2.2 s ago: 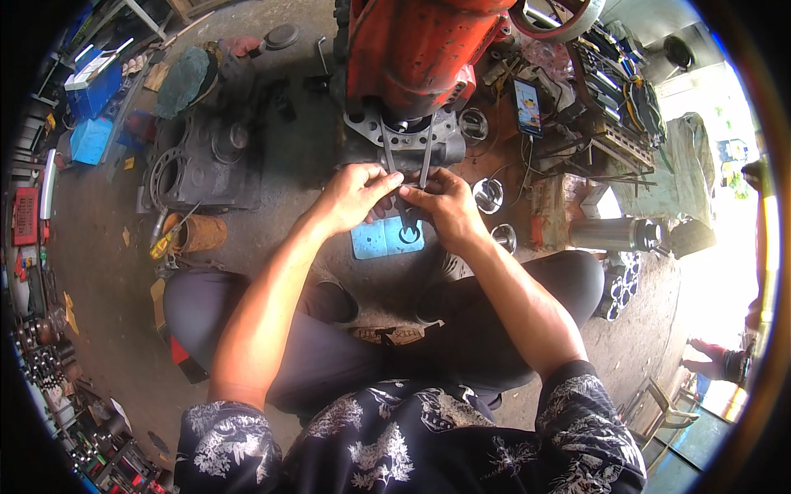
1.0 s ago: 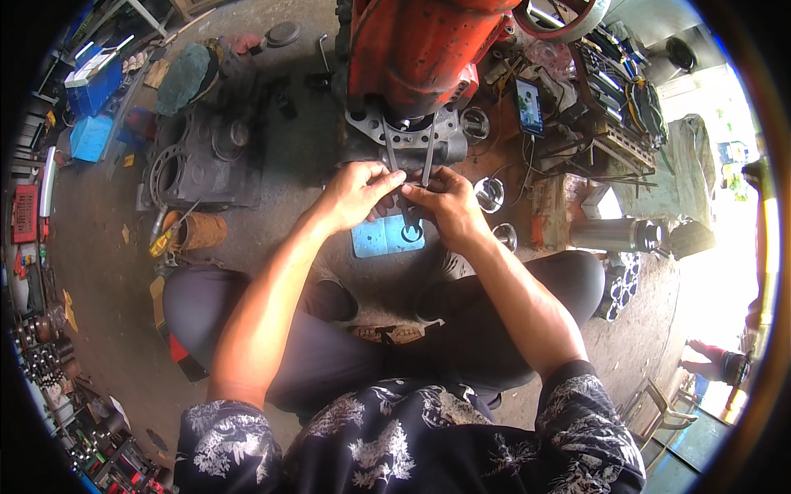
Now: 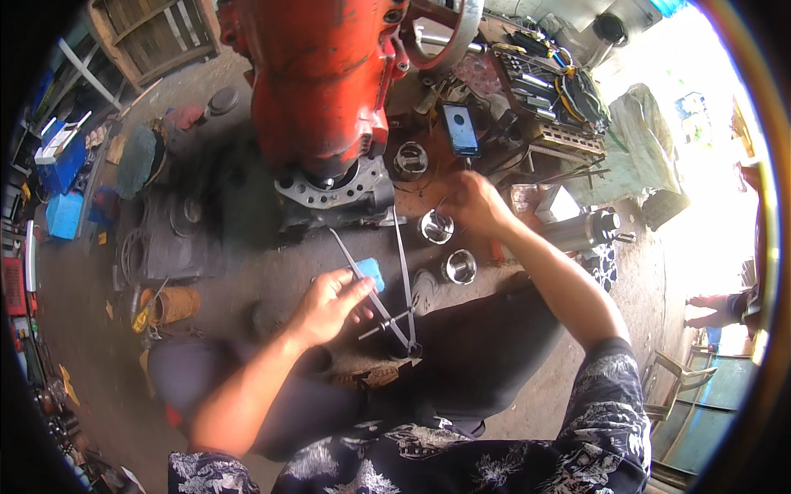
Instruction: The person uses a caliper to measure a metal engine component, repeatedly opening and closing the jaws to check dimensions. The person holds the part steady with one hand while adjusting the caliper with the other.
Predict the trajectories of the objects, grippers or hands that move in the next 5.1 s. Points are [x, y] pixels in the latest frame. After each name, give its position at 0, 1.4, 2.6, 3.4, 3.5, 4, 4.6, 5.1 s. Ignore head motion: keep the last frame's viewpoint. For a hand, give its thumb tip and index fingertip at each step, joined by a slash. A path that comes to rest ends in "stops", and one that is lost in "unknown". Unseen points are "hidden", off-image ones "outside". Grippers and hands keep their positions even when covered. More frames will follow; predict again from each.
metal spring caliper: [386, 301] [400, 317] [344, 247] stops
left hand: [370, 281]/[375, 293] [382, 298]/[386, 311] [334, 241]/[330, 258] [330, 233]/[326, 254] stops
right hand: [440, 212]/[452, 178] [415, 349]/[406, 303] [339, 254]/[347, 234] [335, 247]/[343, 230] stops

